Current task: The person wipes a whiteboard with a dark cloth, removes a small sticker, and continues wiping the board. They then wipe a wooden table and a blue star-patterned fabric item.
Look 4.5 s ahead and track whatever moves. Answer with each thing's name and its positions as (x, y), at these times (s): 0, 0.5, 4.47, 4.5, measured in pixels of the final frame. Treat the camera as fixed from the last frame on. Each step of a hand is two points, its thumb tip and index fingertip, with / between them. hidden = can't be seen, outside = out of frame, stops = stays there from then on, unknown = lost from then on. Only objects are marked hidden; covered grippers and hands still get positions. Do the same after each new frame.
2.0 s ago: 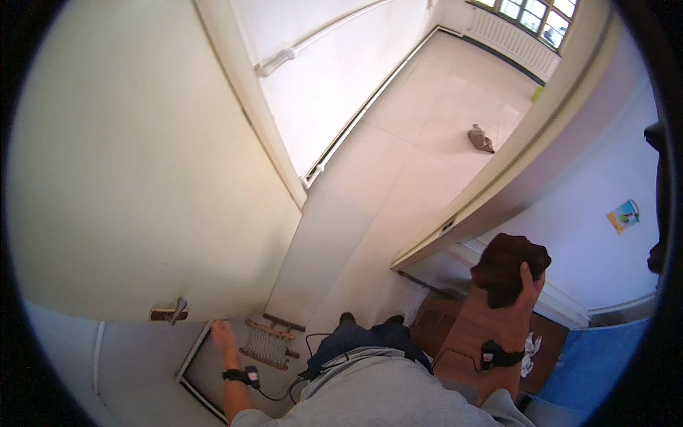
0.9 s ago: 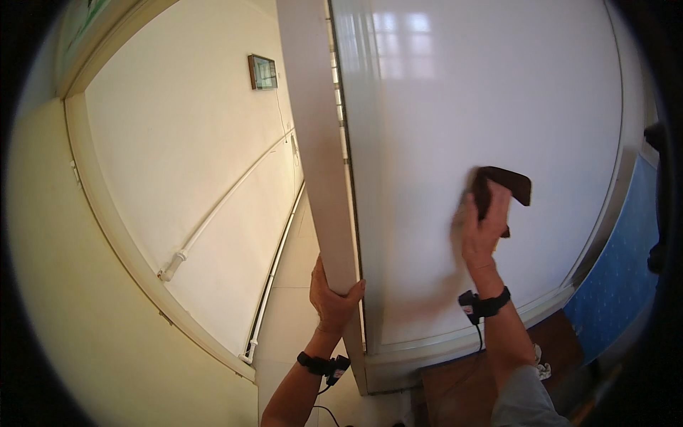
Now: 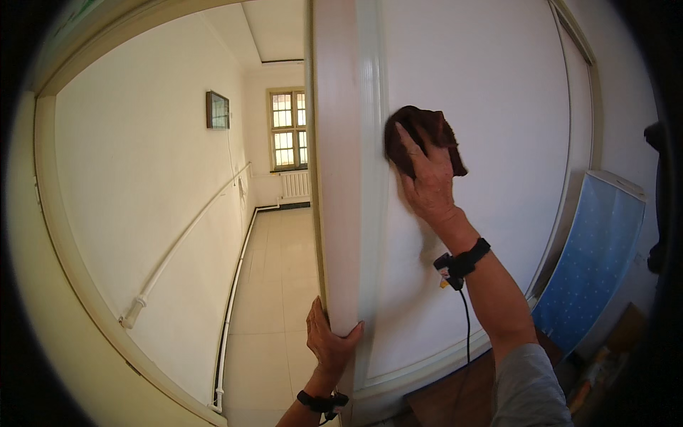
dark brown cloth: (424, 141) (462, 120) hidden hidden
glossy white sliding panel: (467, 187) (467, 187) (455, 258) (455, 250)
left hand: (359, 323)/(317, 298) (364, 323)/(322, 300) (191, 313)/(174, 292) (191, 306)/(175, 286)
right hand: (407, 162)/(400, 126) (439, 133)/(449, 105) (471, 121)/(475, 106) (471, 121)/(475, 106)

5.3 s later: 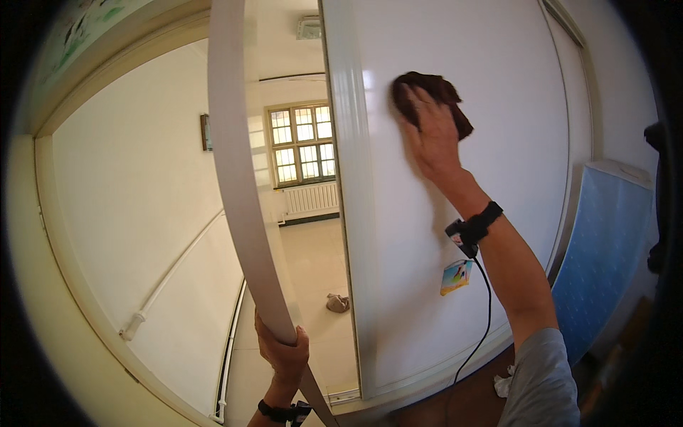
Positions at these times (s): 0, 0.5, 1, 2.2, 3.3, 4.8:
dark brown cloth: (431, 102) (445, 61) (428, 145) (464, 287) (480, 289) (478, 301)
glossy white sliding panel: (454, 187) (456, 197) (457, 198) (436, 228) (435, 229) (447, 222)
left hand: (297, 332)/(260, 309) (303, 331)/(265, 310) (295, 331)/(251, 310) (289, 331)/(244, 312) (283, 329)/(241, 312) (295, 330)/(251, 314)
right hand: (405, 119)/(408, 89) (425, 63)/(431, 40) (413, 164)/(410, 130) (460, 286)/(471, 269) (480, 273)/(487, 266) (479, 264)/(484, 261)

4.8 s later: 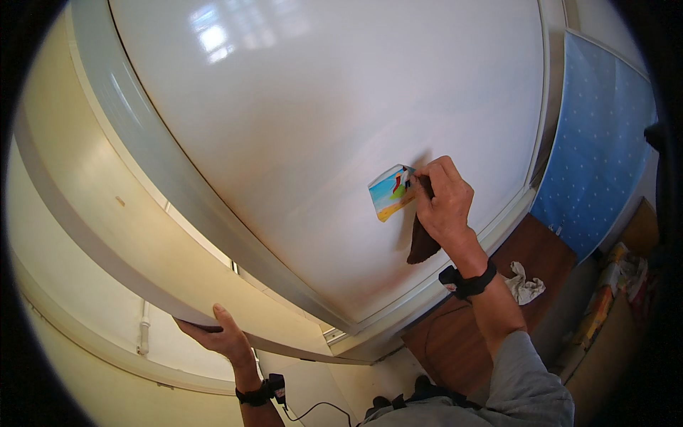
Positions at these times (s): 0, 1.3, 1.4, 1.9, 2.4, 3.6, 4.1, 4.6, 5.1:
dark brown cloth: (423, 233) (427, 247) (424, 249) (411, 243) (404, 250) (398, 268) (410, 258) (429, 247) (427, 243)
small colorful sticker: (392, 192) (378, 204) (377, 203) (375, 205) (373, 207) (374, 213) (373, 211) (367, 208) (367, 204)
left hand: (214, 309)/(173, 305) (242, 292)/(193, 290) stops
right hand: (417, 178)/(422, 175) (418, 170)/(407, 198) (414, 161)/(401, 188) (409, 174)/(402, 200) (405, 185)/(393, 200) (399, 207)/(388, 230) (427, 184)/(387, 215) (401, 185)/(398, 204) (404, 172)/(397, 194)

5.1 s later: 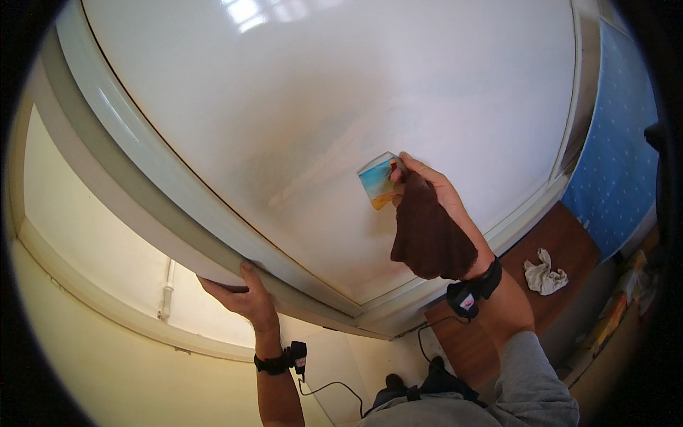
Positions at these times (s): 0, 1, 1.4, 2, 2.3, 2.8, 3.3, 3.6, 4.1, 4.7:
dark brown cloth: (429, 233) (406, 262) (406, 273) (409, 293) (405, 353) (408, 358) (372, 369) (372, 370) (357, 362) (362, 365)
small colorful sticker: (381, 179) (393, 188) (396, 197) (391, 224) (392, 291) (385, 308) (342, 322) (343, 335) (342, 342) (338, 338)
left hand: (241, 264)/(197, 264) (243, 264)/(199, 262) (241, 265)/(198, 263) (245, 266)/(200, 265) (245, 267)/(200, 266) (265, 303)/(233, 291) (328, 318)/(333, 312) (327, 328)/(334, 322) (335, 335)/(341, 331) (316, 352)/(327, 336)
right hand: (409, 152)/(401, 176) (402, 188)/(404, 214) (399, 213)/(399, 233) (397, 245)/(401, 262) (389, 312)/(389, 319) (387, 327)/(392, 328) (368, 342)/(368, 339) (358, 346)/(357, 334) (352, 347)/(346, 339) (361, 344)/(358, 338)

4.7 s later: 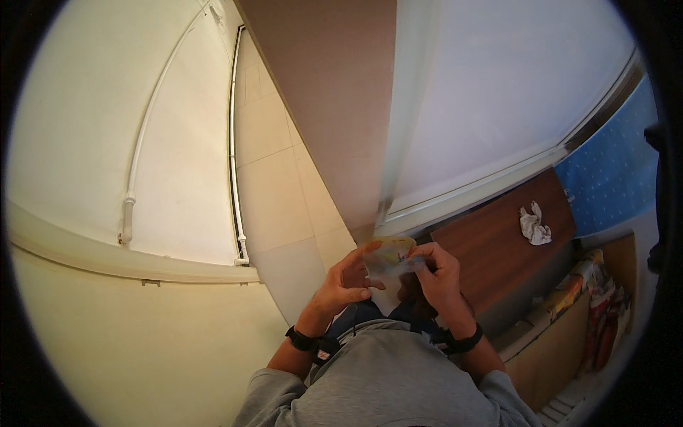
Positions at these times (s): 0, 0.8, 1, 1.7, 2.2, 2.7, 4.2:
dark brown cloth: (415, 291) (400, 289) (396, 287) (391, 289) (385, 292) (407, 297) (512, 278)
small colorful sticker: (391, 257) (380, 257) (376, 256) (372, 256) (366, 265) (372, 273) (444, 264)
left hand: (371, 279)/(380, 255) (368, 257)/(373, 252) (361, 254)/(374, 254) (355, 253)/(362, 247) (351, 266)/(360, 265) (357, 275)/(366, 274) (299, 254)/(282, 238)
right hand: (411, 265)/(411, 257) (393, 255)/(393, 255) (388, 256)/(387, 254) (385, 253)/(381, 251) (383, 263)/(378, 265) (394, 275)/(394, 273) (522, 272)/(523, 256)

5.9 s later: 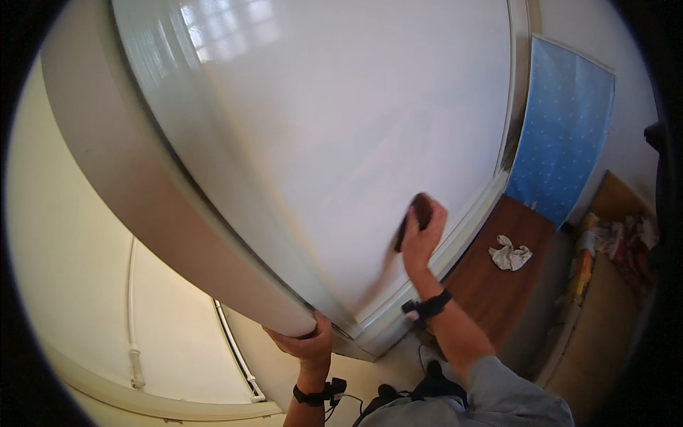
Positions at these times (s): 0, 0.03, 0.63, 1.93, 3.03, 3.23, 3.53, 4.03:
dark brown cloth: (414, 219) (402, 224) (436, 160) (334, 320) (390, 285) (423, 260) (397, 287) (433, 256)
glossy white sliding panel: (357, 144) (354, 145) (337, 126) (311, 203) (320, 213) (313, 206) (314, 202) (295, 207)
left hand: (312, 315)/(261, 315) (311, 316)/(260, 316) (288, 322)/(242, 321) (259, 326)/(214, 330) (243, 327)/(207, 332) (241, 330)/(206, 334) (239, 333)/(199, 340) (242, 336)/(207, 339)
right hand: (418, 207)/(428, 194) (404, 216)/(413, 200) (434, 156)/(443, 137) (330, 315)/(343, 298) (392, 273)/(402, 271) (428, 246)/(430, 249) (406, 273)/(412, 274) (439, 241)/(443, 248)

